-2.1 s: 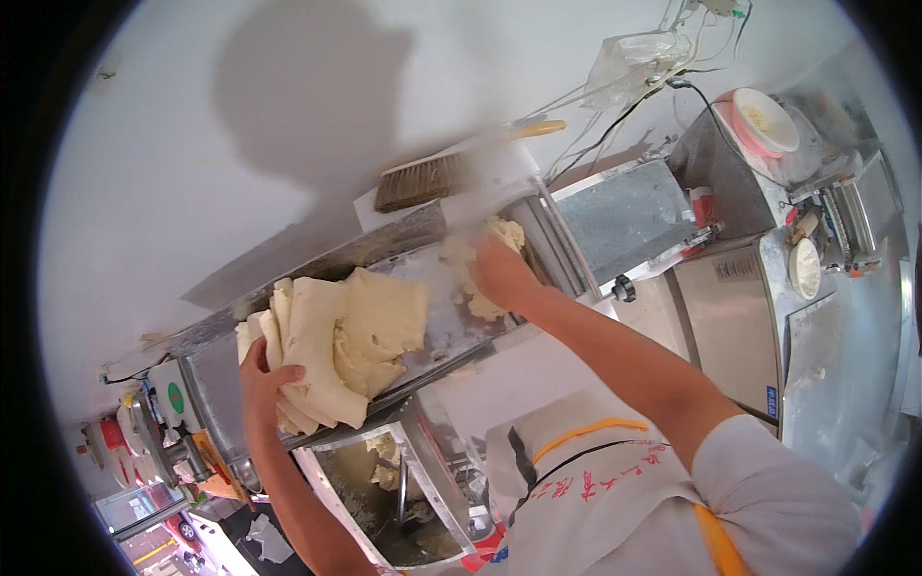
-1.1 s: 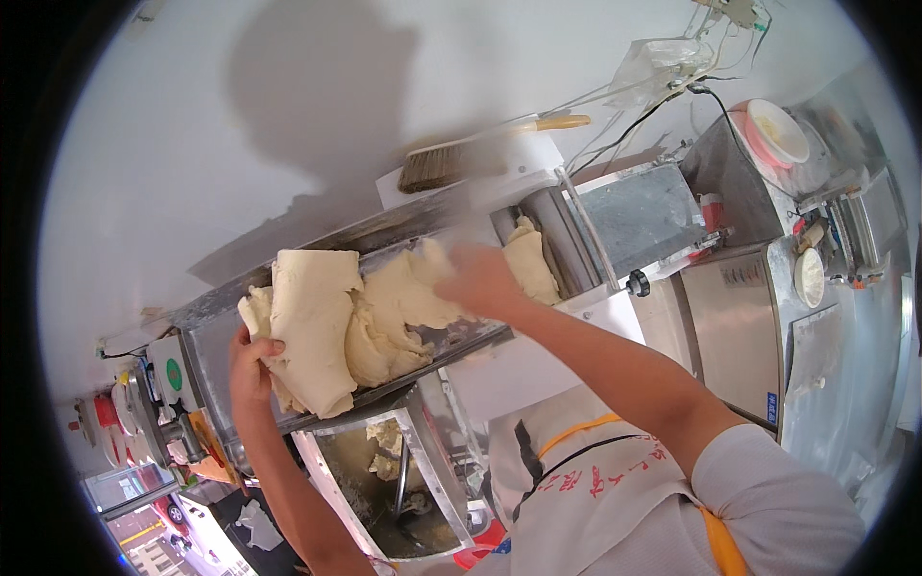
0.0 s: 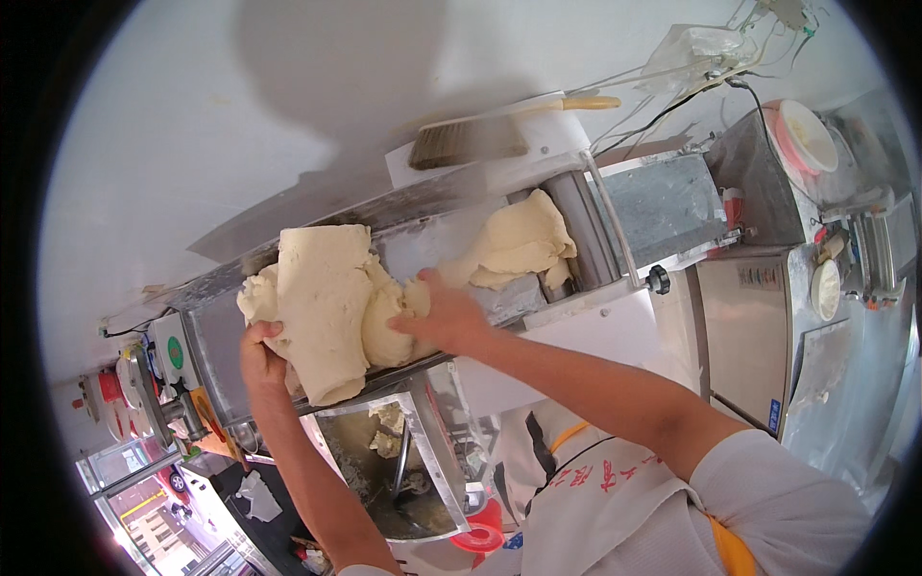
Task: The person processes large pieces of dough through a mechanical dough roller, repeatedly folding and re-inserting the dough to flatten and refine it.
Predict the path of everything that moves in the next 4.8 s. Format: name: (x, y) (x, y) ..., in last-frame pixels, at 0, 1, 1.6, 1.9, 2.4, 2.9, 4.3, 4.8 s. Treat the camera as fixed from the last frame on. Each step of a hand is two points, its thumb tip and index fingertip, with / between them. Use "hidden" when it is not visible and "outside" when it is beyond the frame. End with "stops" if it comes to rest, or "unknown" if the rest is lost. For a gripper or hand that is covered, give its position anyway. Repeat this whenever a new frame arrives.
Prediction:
pale yellow dough: (346, 305) (419, 282) (412, 278) (385, 299) (384, 287) (393, 287) (429, 264) (428, 267)
left hand: (274, 328)/(272, 300) (439, 277)/(408, 260) (366, 291)/(343, 276) (250, 313)/(231, 295) (411, 301)/(388, 274) (460, 256)/(435, 264) (527, 246)/(517, 246) (541, 250)/(529, 241)
right hand: (396, 325)/(424, 284) (518, 261)/(516, 242) (522, 247)/(524, 234) (499, 267)/(511, 245) (445, 311)/(452, 260) (502, 271)/(514, 246) (529, 210)/(533, 212) (547, 287)/(549, 281)

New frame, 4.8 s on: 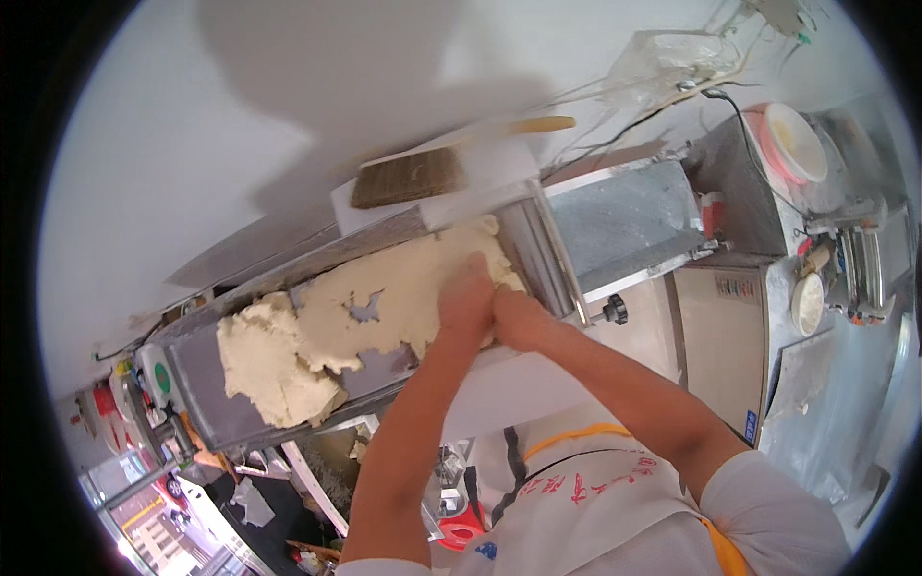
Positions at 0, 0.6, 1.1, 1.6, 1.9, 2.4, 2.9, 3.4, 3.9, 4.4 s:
pale yellow dough: (377, 305) (345, 321) (349, 330) (394, 302) (397, 310) (397, 313) (394, 307) (396, 308) (394, 311) (411, 299)
left hand: (490, 283)/(478, 274) (276, 360)/(236, 364) (388, 320)/(362, 309) (285, 357)/(247, 356) (257, 372)/(253, 379) (327, 334)/(300, 336) (341, 338)/(336, 331) (341, 334)/(331, 319) (307, 315)/(276, 293) (361, 288)/(335, 290)
right hand: (496, 321)/(499, 313) (427, 347)/(432, 346) (450, 321)/(453, 322) (422, 303)/(428, 295) (433, 303)/(441, 293) (454, 285)/(463, 279) (402, 325)/(430, 307) (389, 321)/(396, 310) (444, 281)/(456, 275) (477, 271)/(481, 261)

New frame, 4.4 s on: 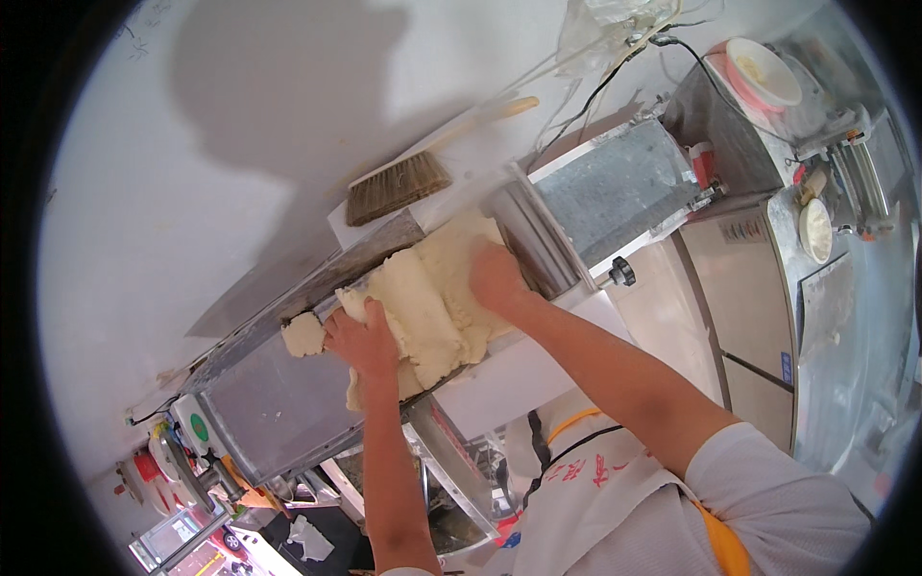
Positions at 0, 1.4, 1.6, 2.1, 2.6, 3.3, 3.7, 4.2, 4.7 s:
pale yellow dough: (421, 302) (435, 290) (437, 292) (439, 284) (455, 282) (465, 292) (455, 301) (466, 300) (467, 297)
left hand: (371, 301)/(347, 308) (369, 292)/(338, 292) (373, 290)/(343, 297) (394, 301)/(359, 290) (445, 299)/(419, 287) (459, 288)/(437, 283) (464, 287)/(441, 281) (459, 292)/(442, 281) (440, 293)/(418, 301)
right hand: (479, 264)/(481, 254) (477, 284)/(481, 270) (480, 323)/(479, 309) (482, 305)/(476, 292) (612, 215)/(610, 211) (529, 240)/(524, 235) (528, 252)/(527, 235) (577, 227)/(593, 208) (616, 205)/(631, 193)

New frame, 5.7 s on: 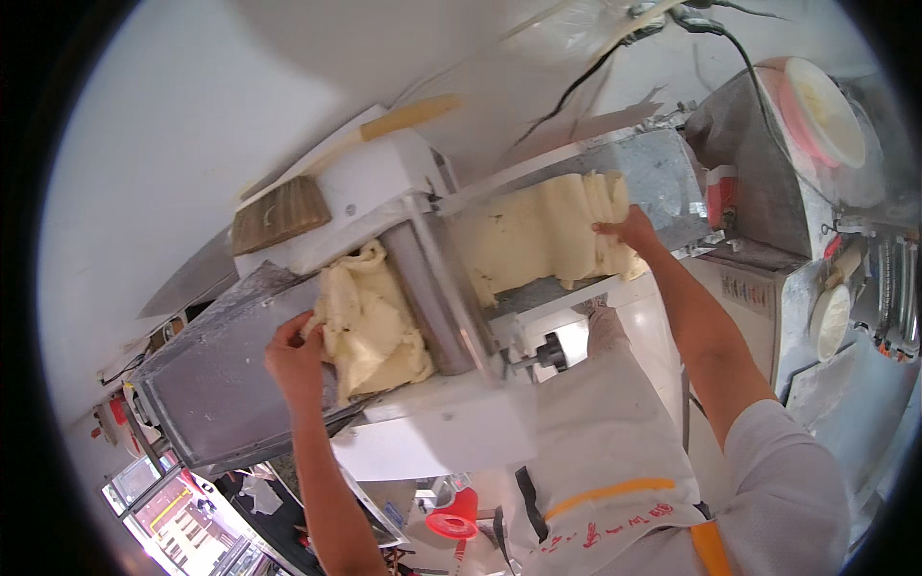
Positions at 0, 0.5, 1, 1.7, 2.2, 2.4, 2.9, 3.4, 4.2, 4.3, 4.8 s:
pale yellow dough: (547, 233) (532, 236) (557, 234) (683, 218) (210, 424) (260, 379) (349, 329) (356, 325) (609, 220) (690, 191) (702, 191)
left hand: (317, 330)/(307, 313) (634, 352)/(632, 341) (575, 318)/(573, 312) (663, 279)/(651, 259) (222, 462)/(206, 430) (244, 389)/(245, 382) (332, 324)/(329, 310) (329, 389)/(316, 382) (610, 341)/(609, 338) (612, 322)/(610, 320) (667, 263)/(617, 240)
right hand: (598, 227)/(614, 218) (593, 248)/(602, 221) (631, 220)/(625, 210) (743, 243)/(707, 198) (291, 487)/(254, 400) (328, 432)/(313, 400) (434, 367)/(432, 356) (610, 281)/(607, 273) (675, 206)/(675, 189) (699, 187)/(695, 170) (749, 211)/(707, 171)

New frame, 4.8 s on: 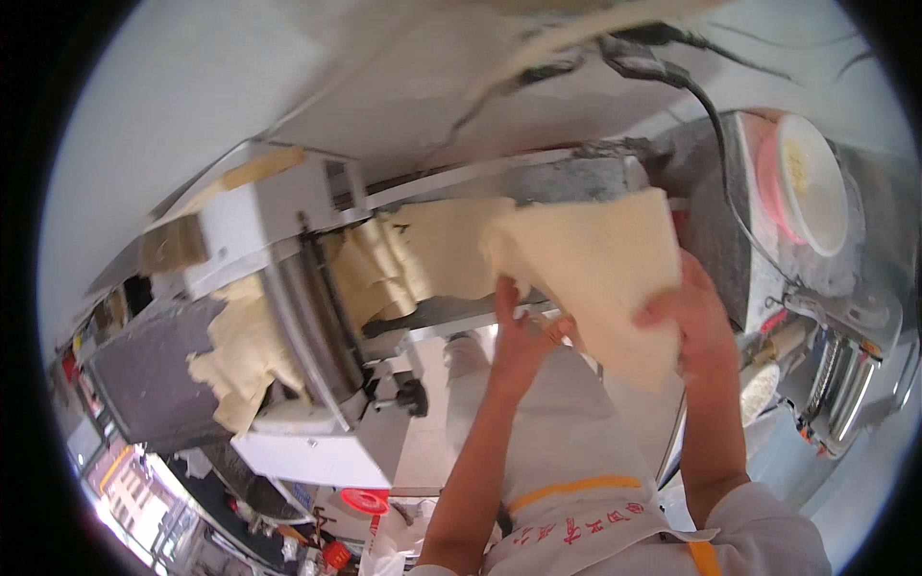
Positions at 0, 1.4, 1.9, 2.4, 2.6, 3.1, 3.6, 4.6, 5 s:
pale yellow dough: (598, 274) (232, 337) (249, 338) (441, 249) (442, 250) (447, 254) (481, 248) (469, 260) (465, 269)
left hand: (558, 321)/(512, 281) (219, 365)/(202, 350) (232, 365)/(213, 341) (395, 486)/(377, 472) (458, 349)/(436, 337) (397, 275)/(371, 284) (522, 277)/(495, 268) (519, 316)/(529, 291) (537, 342)/(537, 303)
right hand: (648, 316)/(616, 245) (244, 358)/(246, 319) (404, 309)/(404, 284) (493, 254)/(518, 240) (495, 255)/(515, 233) (498, 263)/(512, 239) (597, 249)/(613, 212) (531, 299)/(541, 267) (578, 280)/(583, 242)

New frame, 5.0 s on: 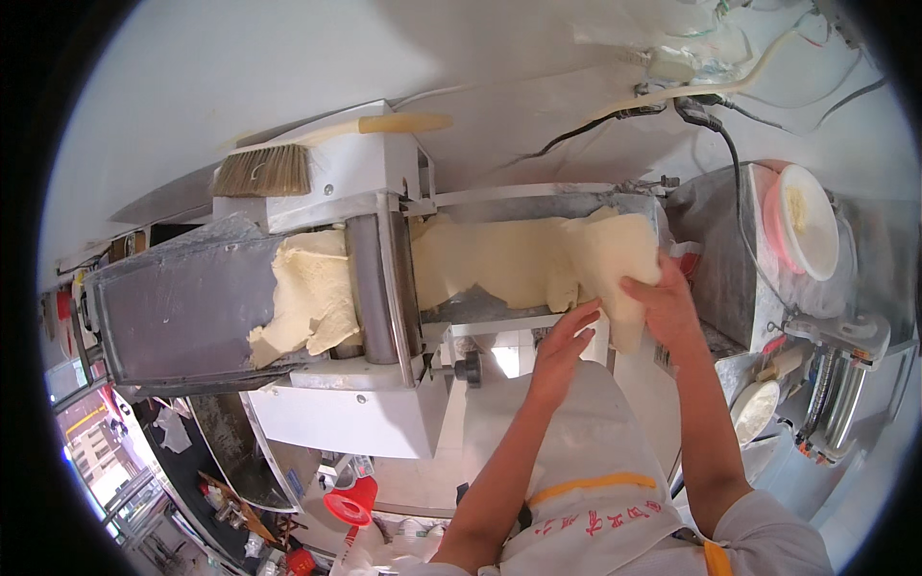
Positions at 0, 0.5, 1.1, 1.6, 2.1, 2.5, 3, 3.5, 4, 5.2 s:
pale yellow dough: (533, 262) (530, 263) (530, 267) (527, 267) (524, 265) (524, 265) (521, 272) (520, 282) (719, 231) (595, 287)
left hand: (587, 330)/(587, 300) (560, 316)/(562, 304) (437, 293)/(424, 309) (430, 281)/(426, 286) (447, 290)/(435, 281) (435, 288)/(434, 277) (510, 292)/(505, 289) (600, 341)/(606, 314) (552, 322)/(612, 341) (524, 314)/(539, 320)
right hand: (627, 278)/(630, 251) (619, 259)/(613, 240) (615, 271)/(609, 255) (607, 277)/(600, 261) (608, 276)/(597, 265) (601, 279)/(592, 265) (593, 268)/(582, 258) (594, 280)/(581, 269) unknown

